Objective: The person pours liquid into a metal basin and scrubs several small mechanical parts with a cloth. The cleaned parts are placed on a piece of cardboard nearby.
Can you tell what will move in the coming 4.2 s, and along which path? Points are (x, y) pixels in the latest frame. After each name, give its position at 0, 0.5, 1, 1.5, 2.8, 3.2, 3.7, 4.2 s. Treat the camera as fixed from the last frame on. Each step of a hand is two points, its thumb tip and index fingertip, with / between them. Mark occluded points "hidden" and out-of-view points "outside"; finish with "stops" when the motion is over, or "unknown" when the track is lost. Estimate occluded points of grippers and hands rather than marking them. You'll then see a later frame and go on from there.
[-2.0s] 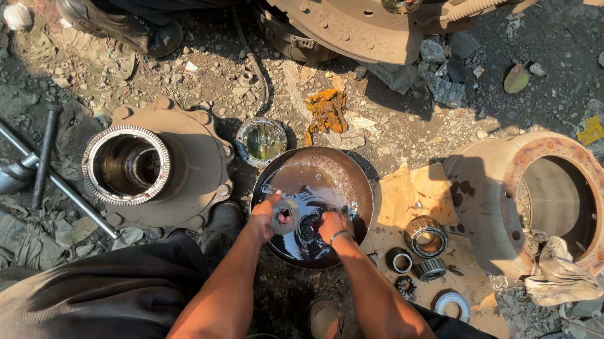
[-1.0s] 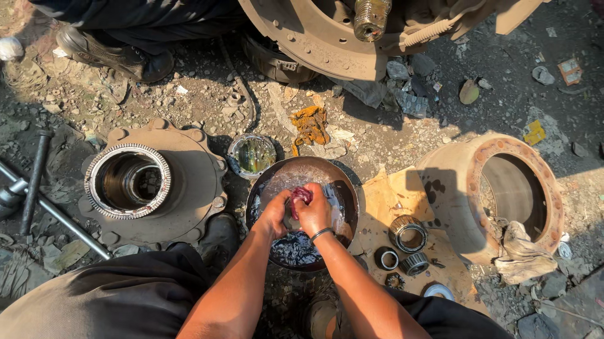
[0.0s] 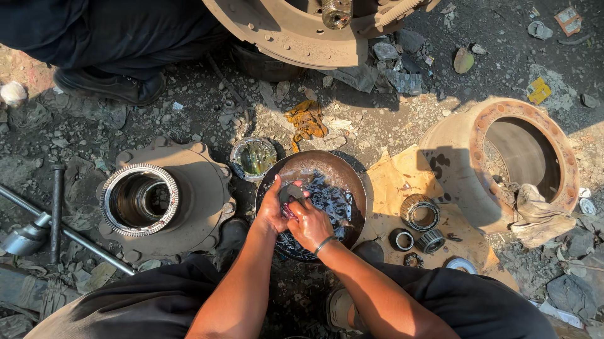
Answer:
flat metal washer: (289, 194) (283, 213) (281, 219) hidden (301, 223) (300, 225) (286, 216) (300, 216)
dark red cloth: (291, 207) (286, 206) (281, 206) (277, 205) hidden (334, 211) hidden hidden
left hand: (275, 175)/(298, 182) (274, 194)/(290, 198) (274, 199)/(288, 203) (273, 193)/(288, 196) (298, 203)/(308, 210) (296, 205)/(307, 209) (283, 200)/(294, 209) (297, 196)/(308, 199)
right hand: (293, 218)/(292, 207) (320, 225)/(315, 217) (322, 218)/(320, 211) (281, 213)/(277, 200) (331, 227)/(330, 219) (332, 225)/(332, 216) (293, 215)/(292, 202) (311, 218)/(305, 208)

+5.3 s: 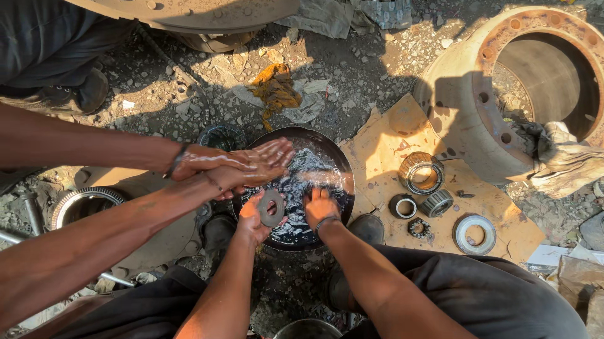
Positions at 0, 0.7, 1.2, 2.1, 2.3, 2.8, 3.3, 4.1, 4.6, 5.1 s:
flat metal washer: (271, 208) (269, 207) (271, 205) (271, 215) (263, 213) (268, 216) (258, 217) (260, 210) (267, 205) (268, 215)
dark red cloth: hidden (293, 203) (277, 205) (305, 204) (305, 203) (305, 199) (261, 213) (263, 210) hidden hidden
left hand: (260, 192)/(273, 192) (258, 188)/(271, 188) (263, 186)/(273, 185) (260, 203)/(268, 205) (264, 192)/(277, 212) (262, 196)/(279, 195) (259, 194)/(270, 198) (252, 184)/(258, 193) (253, 188)/(268, 189) (258, 195)/(275, 194)
right hand: (311, 208)/(310, 201) (295, 199)/(296, 193) (287, 216)/(282, 206) (314, 213)/(306, 204) (308, 208)/(305, 199) (304, 207)/(312, 196) (260, 210)/(257, 205) (271, 219)/(268, 212) (294, 204)/(288, 196) (309, 212)/(308, 206)

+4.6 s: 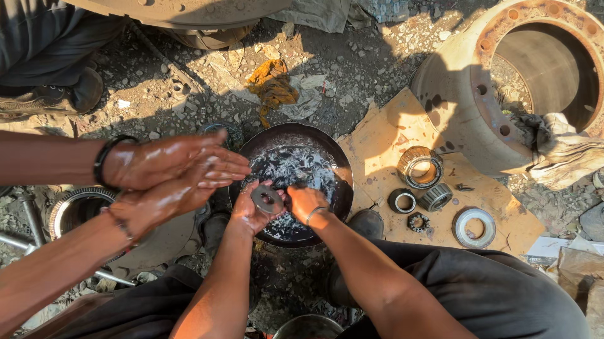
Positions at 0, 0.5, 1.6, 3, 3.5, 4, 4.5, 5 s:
flat metal washer: (267, 200) (269, 210) (280, 201) (273, 190) (267, 198) (265, 199) (271, 199) (266, 190)
dark red cloth: hidden hidden hidden (284, 196) (304, 200) (305, 201) (271, 190) (277, 199)
left hand: (253, 182)/(268, 184) (259, 190)/(275, 189) (273, 182)/(282, 180) (270, 175)/(276, 168) (253, 179)/(272, 178) (252, 182)/(268, 179) (262, 180)/(273, 183) (263, 176)/(272, 170)
right hand: (295, 199)/(288, 191) (309, 208)/(308, 201) (296, 199)/(302, 196) (284, 182)/(282, 180) (307, 217)/(302, 205) (305, 213)/(305, 208) (279, 203)/(271, 193) (276, 185)/(277, 189)

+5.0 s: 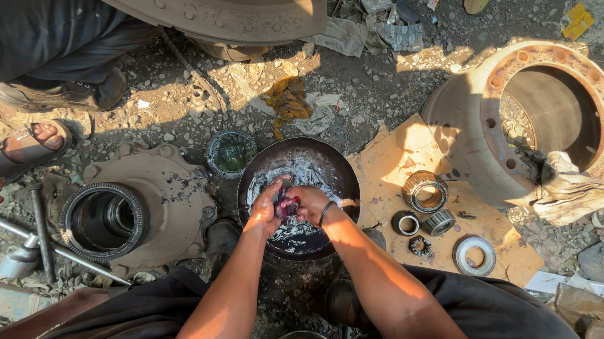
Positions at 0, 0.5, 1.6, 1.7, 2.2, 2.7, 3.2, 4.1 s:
flat metal washer: (279, 196) (269, 207) (290, 209) (287, 207) (279, 208) stops
dark red cloth: (288, 206) (312, 202) (313, 219) (317, 211) (285, 201) (293, 211) (311, 200) (294, 207)
left hand: (279, 182)/(287, 177) (261, 182)/(269, 202) (285, 200)/(292, 198) (282, 194)/(290, 193) (275, 184)/(284, 189) (286, 192)/(288, 189) (263, 190)/(279, 195) (269, 191)/(282, 193)
right hand: (289, 193)/(289, 197) (318, 216)/(322, 213) (318, 222)/(314, 216) (315, 208)/(313, 207) (285, 207)/(286, 193) (288, 201)/(286, 209) (318, 217)/(313, 201) (297, 196)/(292, 191)

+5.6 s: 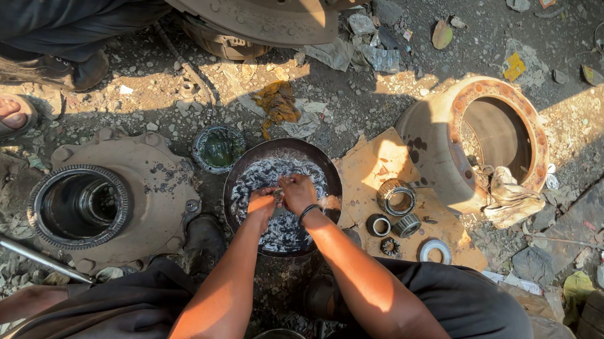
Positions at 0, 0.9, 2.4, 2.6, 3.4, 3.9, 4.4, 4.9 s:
flat metal washer: (278, 196) (284, 197) (458, 235) (453, 237) (451, 267) stops
small tapered roller bearing: (407, 225) (407, 225) (407, 225) (407, 225) (407, 225) (407, 225) (407, 225) (424, 237)
left hand: (277, 191)/(281, 191) (275, 192)/(275, 188) (277, 205)/(268, 205) (272, 207)/(262, 206) (259, 209)/(253, 206) (259, 216)/(256, 215) (269, 230)/(270, 226) (287, 224)/(283, 222)
right hand: (280, 180)/(284, 191) (287, 195)/(291, 191) (465, 240)/(460, 235) (462, 239)/(463, 245) (427, 156)/(430, 144) (415, 217)/(417, 211) (428, 238)/(417, 227) (430, 237)/(428, 221)

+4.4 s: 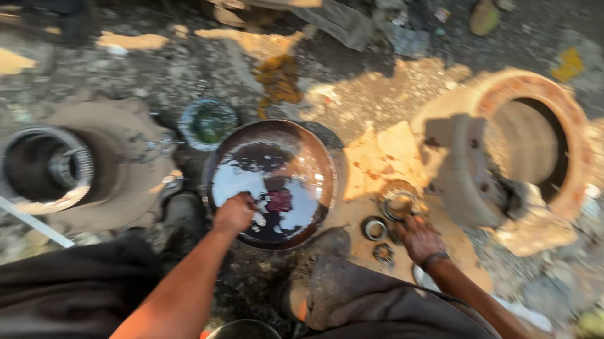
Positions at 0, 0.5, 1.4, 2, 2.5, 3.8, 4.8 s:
dark red cloth: (278, 201) (278, 201) (282, 193) (280, 204) (242, 188) (273, 204) (292, 170)
small tapered roller bearing: (400, 232) (402, 232) (247, 188) (263, 199) hidden (244, 189) (284, 192)
left hand: (249, 210)/(251, 206) (267, 206)/(263, 203) (253, 203)/(243, 190) (257, 200)/(250, 204) (248, 197)/(245, 190) (236, 203)/(227, 191) (287, 210)/(276, 195)
right hand: (408, 240)/(399, 227) (409, 239)/(409, 223) (278, 204)/(271, 191) (277, 209)/(280, 204) (247, 193)/(245, 181) (272, 211)/(270, 198) (294, 164)/(293, 171)

